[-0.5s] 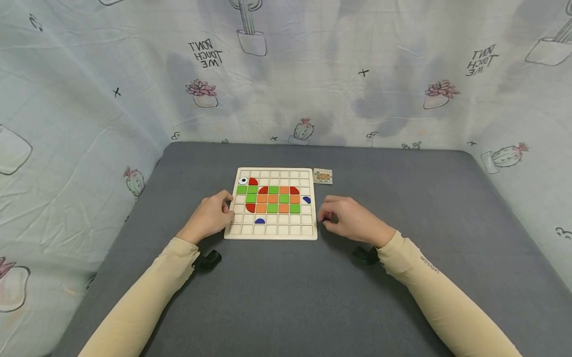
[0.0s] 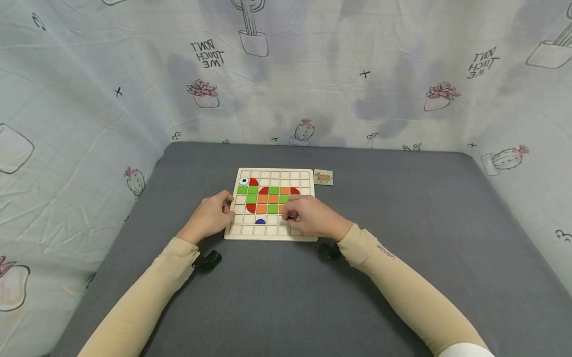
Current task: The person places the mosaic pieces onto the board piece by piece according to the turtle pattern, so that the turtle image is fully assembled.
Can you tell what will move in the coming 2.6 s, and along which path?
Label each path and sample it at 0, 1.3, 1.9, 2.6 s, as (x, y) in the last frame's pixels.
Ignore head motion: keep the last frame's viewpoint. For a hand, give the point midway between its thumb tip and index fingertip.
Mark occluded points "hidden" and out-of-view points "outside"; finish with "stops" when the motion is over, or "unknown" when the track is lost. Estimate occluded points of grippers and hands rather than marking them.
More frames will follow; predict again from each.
right hand: (285, 222) (278, 224) (289, 198) (316, 179)

